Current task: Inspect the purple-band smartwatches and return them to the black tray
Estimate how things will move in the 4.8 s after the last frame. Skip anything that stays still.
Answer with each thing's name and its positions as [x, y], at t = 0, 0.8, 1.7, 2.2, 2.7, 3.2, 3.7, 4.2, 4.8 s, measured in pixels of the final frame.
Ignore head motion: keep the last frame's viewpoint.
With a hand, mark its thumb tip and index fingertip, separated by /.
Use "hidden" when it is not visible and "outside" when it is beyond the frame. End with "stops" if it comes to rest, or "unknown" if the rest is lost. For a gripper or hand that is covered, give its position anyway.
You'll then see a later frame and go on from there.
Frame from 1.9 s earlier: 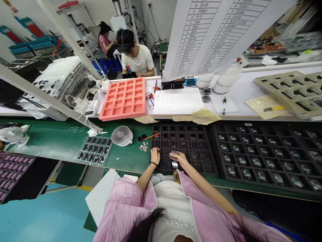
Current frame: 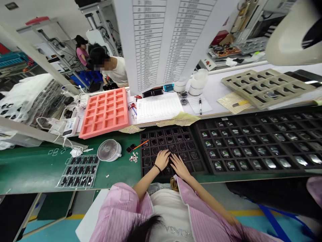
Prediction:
stack of purple smartwatches: hidden [194, 153] [182, 158] [182, 159] [192, 158] [194, 158] [196, 158] [196, 150] [183, 154]
left hand: [168, 158]/[171, 153] [192, 156]/[195, 152] [184, 163]/[186, 155] [183, 166]/[185, 159] [191, 156]/[192, 157] [193, 155]/[195, 157] [194, 153]/[199, 162] [201, 156]/[198, 149] [187, 159]/[185, 155]
right hand: [171, 164]/[169, 157] [207, 184]/[205, 178] [195, 165]/[191, 160] [193, 168]/[190, 163] [196, 164]/[194, 157] [197, 165]/[198, 157] [200, 161]/[197, 156] [210, 175]/[210, 169] [201, 176]/[199, 170]

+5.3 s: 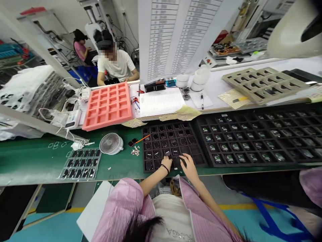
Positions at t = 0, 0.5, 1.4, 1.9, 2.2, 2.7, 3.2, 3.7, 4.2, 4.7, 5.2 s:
stack of purple smartwatches: [170, 159] [158, 160] [158, 158] [158, 156] [160, 156] [155, 160] [158, 164] [159, 157] [163, 146] [162, 143] [164, 143]
left hand: [175, 164]/[175, 163] [164, 167]/[164, 165] [159, 156]/[160, 152] [157, 153]/[159, 152] [158, 151]/[160, 152] [160, 163]/[159, 157] [161, 169]/[160, 164] [162, 163]/[161, 153] [140, 147]/[138, 146] stops
right hand: [181, 160]/[178, 157] [173, 160]/[170, 158] [163, 157]/[159, 155] [158, 163]/[158, 150] [162, 158]/[158, 149] [166, 159]/[167, 149] [164, 164]/[164, 160] [158, 156]/[158, 152] [163, 142]/[157, 142] [163, 138]/[157, 138] [163, 138]/[158, 137]

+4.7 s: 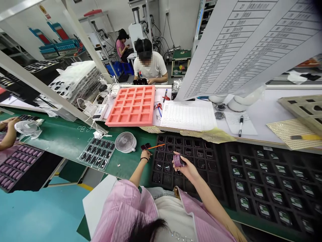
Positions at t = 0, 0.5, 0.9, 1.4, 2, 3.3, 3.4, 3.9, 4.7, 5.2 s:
stack of purple smartwatches: [178, 161] [180, 161] [180, 158] [181, 156] [180, 158] [176, 173] [177, 172] [177, 170] [169, 185] [178, 173]
left hand: [152, 153]/[150, 151] [152, 154]/[150, 152] [153, 152]/[151, 151] [170, 156]/[170, 155] [173, 159]/[175, 160] [172, 178]/[167, 174] [172, 179]/[167, 174] [172, 175]/[167, 172] [164, 176]/[159, 173] [152, 158]/[150, 155]
right hand: [180, 156]/[173, 152] [181, 156]/[175, 153] [181, 154]/[176, 151] [183, 152]/[177, 149] [180, 153]/[173, 151] [176, 166]/[171, 169] [176, 166]/[172, 169] [176, 164]/[171, 166] [167, 178]/[162, 174] [176, 167]/[171, 162]

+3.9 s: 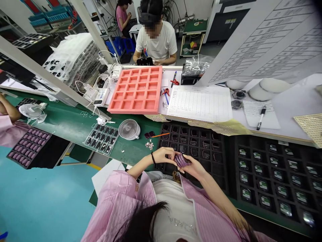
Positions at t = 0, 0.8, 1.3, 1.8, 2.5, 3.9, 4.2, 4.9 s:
stack of purple smartwatches: [182, 161] [172, 174] [182, 162] [182, 155] [190, 145] [194, 149] [192, 149] [190, 147]
left hand: [177, 166]/[171, 162] [167, 164]/[162, 161] [155, 145]/[154, 142] [157, 143]/[157, 142] [185, 141]/[184, 140] [180, 151]/[185, 146] [152, 147]/[154, 145] [151, 144]/[152, 143]
right hand: [181, 155]/[175, 156] [171, 167]/[165, 162] [180, 157]/[175, 152] [183, 150]/[177, 144] [194, 143]/[194, 134] [197, 148]/[199, 138] [195, 146]/[196, 138] [194, 144]/[192, 138]

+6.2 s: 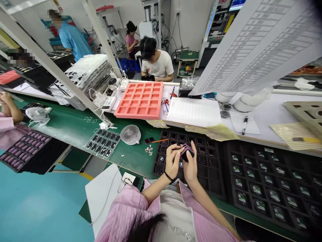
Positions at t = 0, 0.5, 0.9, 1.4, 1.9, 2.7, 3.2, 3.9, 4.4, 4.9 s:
stack of purple smartwatches: [187, 152] [181, 151] [178, 151] [184, 145] [188, 147] [191, 147] [192, 148] [191, 151] [188, 157] [186, 157]
left hand: [178, 153]/[184, 149] [153, 149]/[153, 148] [151, 152]/[151, 153] [179, 142]/[181, 139] [184, 144]/[185, 141] [186, 148]/[186, 146] [186, 149]/[188, 148] [186, 159]/[195, 146] [190, 164]/[195, 150] [184, 162]/[188, 151]

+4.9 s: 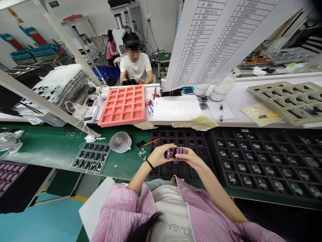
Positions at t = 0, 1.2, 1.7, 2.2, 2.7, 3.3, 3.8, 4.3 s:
stack of purple smartwatches: [176, 153] [185, 169] [185, 170] [186, 170] [186, 169] [186, 170] [195, 160] hidden
left hand: [175, 159]/[176, 147] [167, 171]/[168, 165] [168, 172]/[168, 168] [167, 172]/[168, 168] [171, 166]/[169, 164] [185, 181]/[185, 163] [196, 166]/[197, 156] [181, 176]/[181, 166]
right hand: [176, 155]/[174, 150] [181, 169]/[180, 165] [180, 170]/[180, 165] [181, 170]/[181, 165] [181, 169]/[182, 165] [185, 171]/[182, 166] [204, 156]/[201, 160] [198, 163]/[196, 157]

